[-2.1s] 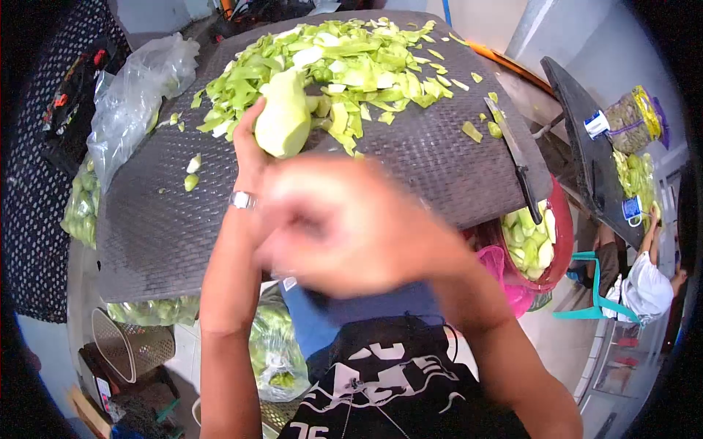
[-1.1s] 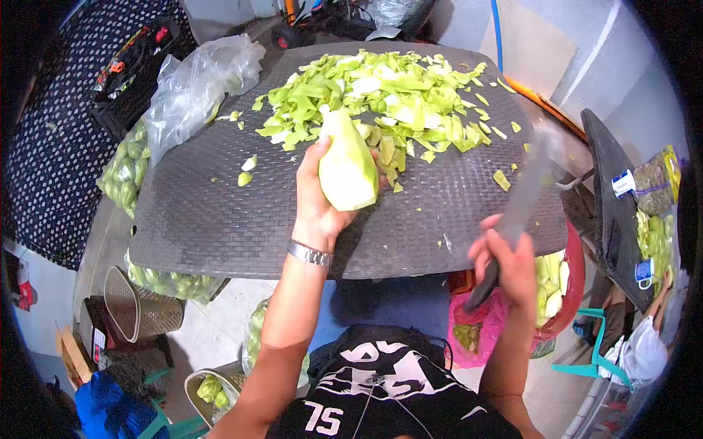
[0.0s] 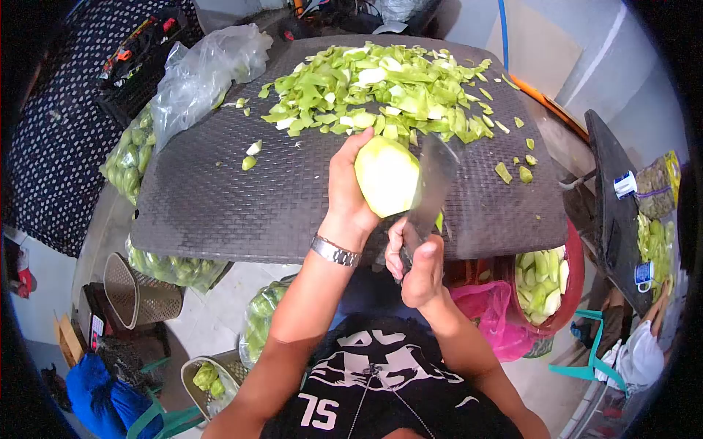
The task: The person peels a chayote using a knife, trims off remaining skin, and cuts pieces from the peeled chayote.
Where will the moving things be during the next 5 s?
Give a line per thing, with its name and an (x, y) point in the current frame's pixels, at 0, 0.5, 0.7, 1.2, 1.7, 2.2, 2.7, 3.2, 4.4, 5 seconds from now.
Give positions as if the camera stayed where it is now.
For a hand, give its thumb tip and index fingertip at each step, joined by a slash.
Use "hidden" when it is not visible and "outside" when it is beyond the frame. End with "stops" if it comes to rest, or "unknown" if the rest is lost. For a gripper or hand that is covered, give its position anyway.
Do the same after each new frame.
peeled pale green chayote: (388, 176) (384, 180) (387, 181) (390, 192) (390, 196) (387, 197) (402, 206) (395, 191) (405, 208) (406, 206)
large black-handled knife: (424, 209) (410, 199) (411, 201) (414, 215) (419, 215) (401, 194) (406, 223) (402, 198) (422, 214) (426, 207)
left hand: (367, 130)/(393, 131) (360, 132)/(389, 136) (362, 131)/(391, 139) (370, 138)/(384, 137) (347, 140)/(368, 130) (328, 138)/(343, 138) (417, 196)/(432, 156) (386, 111)/(402, 123) (452, 198)/(466, 167) (437, 190)/(441, 177)
right hand: (429, 242)/(394, 249) (422, 233)/(390, 237) (418, 242)/(406, 201) (410, 244)/(406, 202) (420, 243)/(401, 222) (401, 245)/(408, 237) (390, 260)/(399, 246) (393, 254)/(404, 247) (404, 252)/(411, 240) (417, 251)/(421, 236)

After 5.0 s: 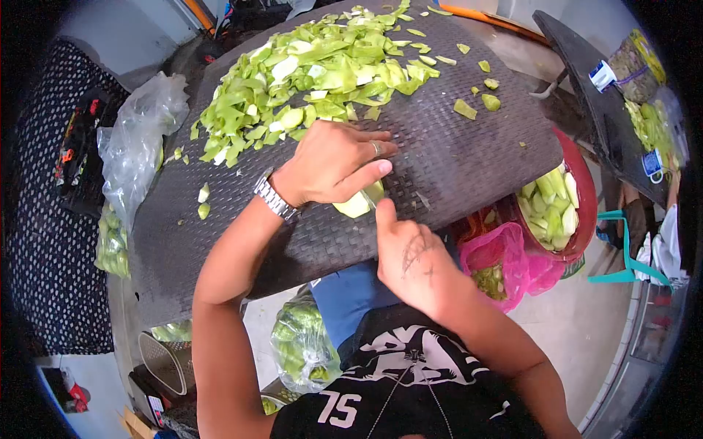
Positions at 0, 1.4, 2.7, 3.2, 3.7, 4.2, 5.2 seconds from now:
peeled pale green chayote: (358, 199) (340, 160) (315, 153) (330, 163) stops
large black-handled knife: (369, 200) (320, 120) (340, 133) (336, 158) (334, 152) (337, 149) (344, 153)
left hand: (384, 169)/(387, 149) (356, 198)/(315, 162) (316, 171)/(288, 116) (326, 190)/(321, 135) (319, 182)/(315, 137) (324, 184)/(317, 137) (324, 185)/(311, 134)
right hand: (389, 242)/(389, 223) (361, 138)/(372, 138) (345, 153)/(369, 128) (349, 166)/(364, 149) (352, 152)/(355, 134) (352, 160)/(358, 132) (351, 187)/(364, 134)

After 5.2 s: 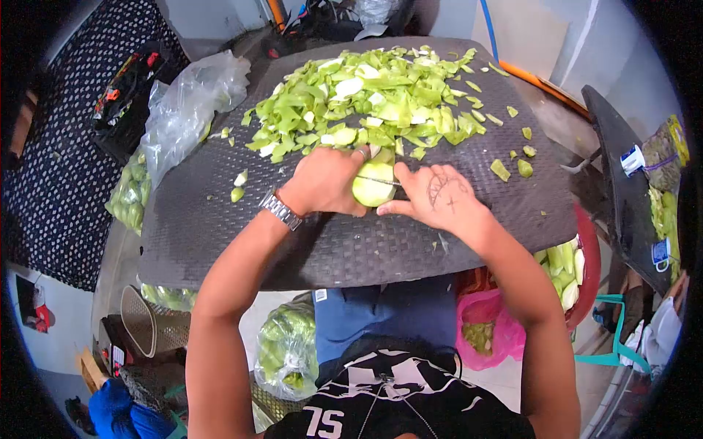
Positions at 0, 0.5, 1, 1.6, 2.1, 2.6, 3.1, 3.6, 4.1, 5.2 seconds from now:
peeled pale green chayote: (375, 183) (373, 176) (375, 183) (366, 202) (355, 178) (344, 213) (341, 210) (342, 198) (360, 211) (370, 197)
large black-handled knife: (387, 182) (388, 171) (398, 170) (395, 187) (398, 213) (378, 217) (375, 223) (374, 209) (400, 198) (405, 192)
left hand: (361, 206)/(361, 156) (362, 198)/(361, 155) (320, 176)/(296, 146) (309, 169)/(323, 169) (303, 168)/(336, 152) (306, 176)/(317, 176) (305, 177)/(312, 178) (300, 173)/(315, 175) (356, 242)/(356, 224) (363, 219)/(375, 222)
right hand: (385, 214)/(408, 170) (389, 202)/(408, 164) (423, 186)/(434, 187) (412, 210)/(428, 220) (406, 206)/(406, 227) (359, 262)/(400, 227) (351, 249)/(396, 217) (351, 232)/(398, 208) (391, 239)/(413, 179) (383, 230)/(422, 180)

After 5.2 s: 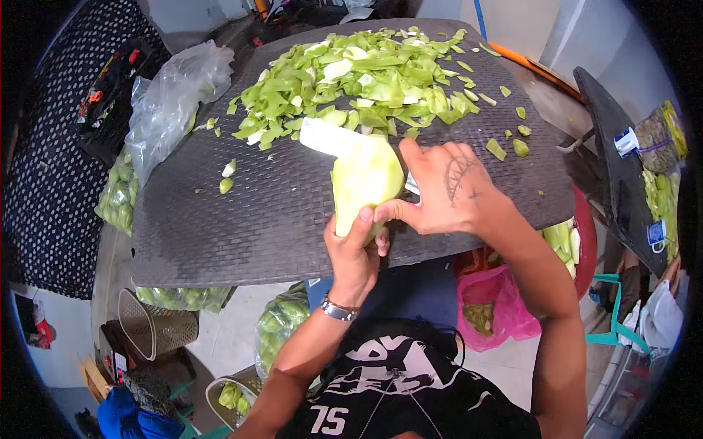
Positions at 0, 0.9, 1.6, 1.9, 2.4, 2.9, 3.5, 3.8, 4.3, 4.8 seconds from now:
peeled pale green chayote: (366, 180) (376, 169) (375, 156) (371, 161) (353, 169) (357, 161) (365, 171) (370, 170) (384, 165) (386, 154)
large black-handled knife: (403, 173) (406, 182) (403, 173) (401, 177) (388, 180) (388, 182) (391, 195) (393, 196) (396, 195) (394, 188)
left hand: (360, 203)/(372, 206) (367, 171)/(372, 188) (363, 166)/(376, 172) (357, 172)/(369, 166) (341, 190)/(349, 175) (337, 171)/(337, 153) (349, 180)/(349, 166) (349, 172)/(352, 160) (362, 161)/(372, 154) (358, 150)/(366, 145)
right hand: (382, 213)/(419, 160) (379, 212)/(420, 167) (382, 216)/(420, 160) (369, 225)/(410, 165) (395, 189)/(411, 187) (389, 198)/(407, 196) (394, 211)/(416, 206) (397, 210)/(414, 205) (401, 211)/(415, 207) (397, 201)/(409, 196)

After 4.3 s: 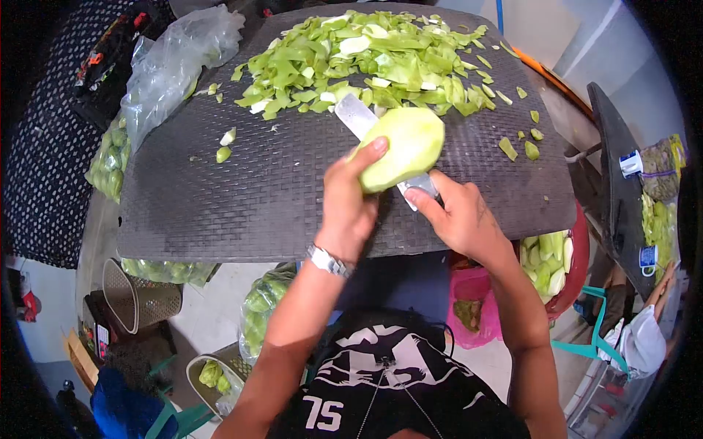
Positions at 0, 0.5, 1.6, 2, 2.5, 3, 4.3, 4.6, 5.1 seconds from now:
peeled pale green chayote: (401, 148) (404, 137) (386, 188) (375, 174) (380, 175) (385, 178) (383, 196) (387, 183) (374, 192)
large black-handled knife: (410, 181) (408, 174) (421, 179) (411, 169) (407, 157) (409, 162) (414, 162) (408, 159) (408, 156)
left hand: (380, 141)/(387, 135) (376, 129)/(382, 125) (385, 209)/(405, 175) (370, 191)/(392, 160) (386, 201)/(392, 155) (393, 196)/(399, 167) (379, 208)/(393, 184) (389, 194)/(398, 173) (370, 205)/(386, 181)
right hand: (414, 199)/(427, 197) (411, 188)/(422, 184) (435, 190)/(443, 154) (440, 192)/(454, 167) (443, 151)/(462, 148) (441, 169)/(449, 151) (439, 169)/(425, 117) (430, 173)/(431, 132) (432, 170)/(429, 113)

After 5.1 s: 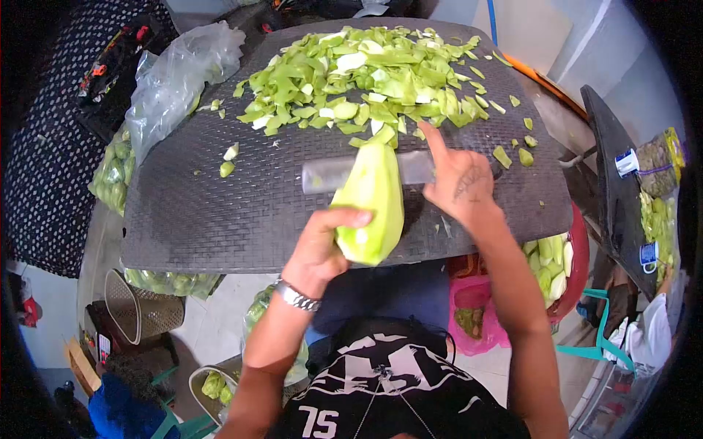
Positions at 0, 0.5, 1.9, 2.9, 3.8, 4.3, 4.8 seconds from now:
peeled pale green chayote: (371, 203) (355, 210) (326, 188) (336, 184) (302, 102) (288, 91) (283, 90)
large black-handled knife: (404, 168) (451, 107) (404, 271) (393, 262) (400, 101) (358, 161) (352, 153)
left hand: (368, 215)/(383, 192) (346, 219)/(371, 199) (287, 168)/(331, 151) (300, 163)/(348, 153) (274, 76)/(295, 75) (238, 83)/(283, 61) (238, 85)/(281, 63)
right hand: (427, 181)/(423, 126) (478, 138)/(478, 110) (417, 303)/(416, 250) (396, 287)/(399, 236) (394, 112)/(394, 90) (363, 177)/(397, 193) (350, 168)/(386, 186)

